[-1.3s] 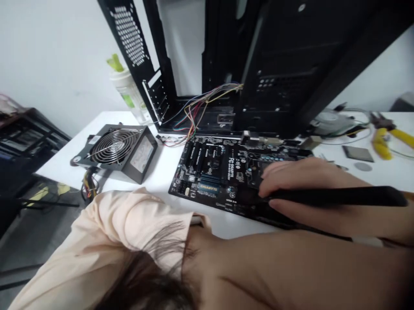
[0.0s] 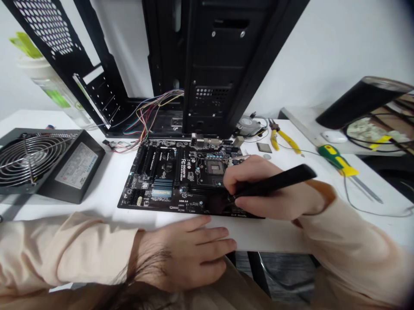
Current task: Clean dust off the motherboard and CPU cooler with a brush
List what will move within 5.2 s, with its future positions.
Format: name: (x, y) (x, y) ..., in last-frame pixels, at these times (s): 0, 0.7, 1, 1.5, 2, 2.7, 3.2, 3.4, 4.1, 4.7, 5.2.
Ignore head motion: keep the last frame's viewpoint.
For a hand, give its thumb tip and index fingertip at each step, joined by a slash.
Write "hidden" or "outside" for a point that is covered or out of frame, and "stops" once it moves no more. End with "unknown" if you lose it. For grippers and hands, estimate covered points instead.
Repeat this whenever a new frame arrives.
black-handled dusting brush: (265, 185) (258, 184) (265, 186) (274, 180) (270, 181) (279, 177) (271, 136) (224, 126) (199, 136) (224, 125) (233, 122)
left hand: (219, 268)/(221, 264) (216, 270)/(218, 266) (213, 259)/(217, 255) (211, 257)/(218, 252) (207, 280)/(229, 245) (204, 286)/(230, 247) (205, 274)/(231, 248) (207, 272)/(230, 246) (207, 268)/(230, 246) (206, 265)/(230, 244) (205, 256)/(230, 245)
right hand: (235, 198)/(240, 201) (240, 199)/(250, 202) (246, 197)/(255, 199) (252, 199)/(264, 199) (245, 197)/(251, 200) (250, 192)/(261, 197) (245, 138)/(252, 143) (208, 135)/(204, 138) (195, 142)/(189, 141) (223, 129)/(218, 132) (232, 127)/(228, 131)

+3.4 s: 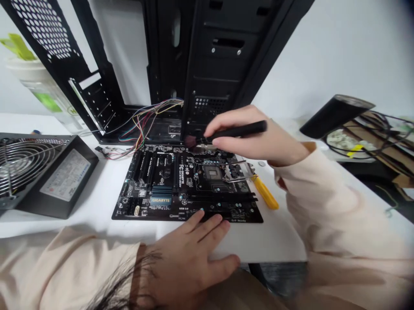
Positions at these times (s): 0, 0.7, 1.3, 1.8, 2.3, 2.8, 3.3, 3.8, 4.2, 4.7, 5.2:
black-handled dusting brush: (226, 133) (200, 143) (223, 133) (232, 130) (246, 134) (252, 134) (254, 136) (286, 163) (316, 188) (357, 151) (316, 161)
yellow-handled screwdriver: (262, 189) (262, 189) (262, 189) (262, 189) (262, 189) (286, 197) (297, 216) (297, 207) (286, 203) (339, 140) (297, 156)
left hand: (213, 291)/(236, 260) (212, 287)/(235, 259) (211, 283)/(235, 257) (209, 272)/(235, 257) (208, 272)/(235, 257) (217, 274)/(236, 256) (214, 285)/(236, 257) (209, 286)/(234, 258) (215, 290)/(234, 259) (213, 287)/(235, 258) (215, 290)/(234, 260)
right hand: (211, 142)/(207, 145) (196, 149)/(189, 148) (223, 137)/(217, 139) (231, 135)/(227, 139) (241, 140)/(241, 144) (246, 141)/(248, 143) (248, 139)/(250, 142) unknown

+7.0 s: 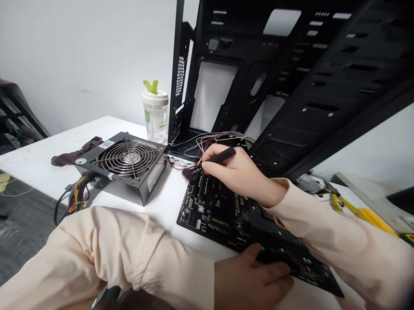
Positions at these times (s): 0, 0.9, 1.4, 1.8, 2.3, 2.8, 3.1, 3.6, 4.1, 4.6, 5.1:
black-handled dusting brush: (211, 162) (206, 168) (196, 183) (207, 163) (205, 168) (210, 160) (212, 165) (211, 170) (212, 161) (216, 177) (223, 164)
left hand: outside (273, 302)/(286, 296) (273, 299)/(283, 288) (272, 296)/(283, 288) (274, 304)/(298, 308) outside outside outside outside outside outside
right hand: (202, 172)/(202, 175) (201, 177)/(202, 180) (196, 178)/(198, 180) (200, 171)/(201, 173) (202, 166)/(202, 170) (207, 163)/(206, 165) (210, 166)/(211, 168) (207, 171)/(208, 173) (209, 159)/(210, 164) (212, 176)/(217, 181) (216, 167)/(217, 171)

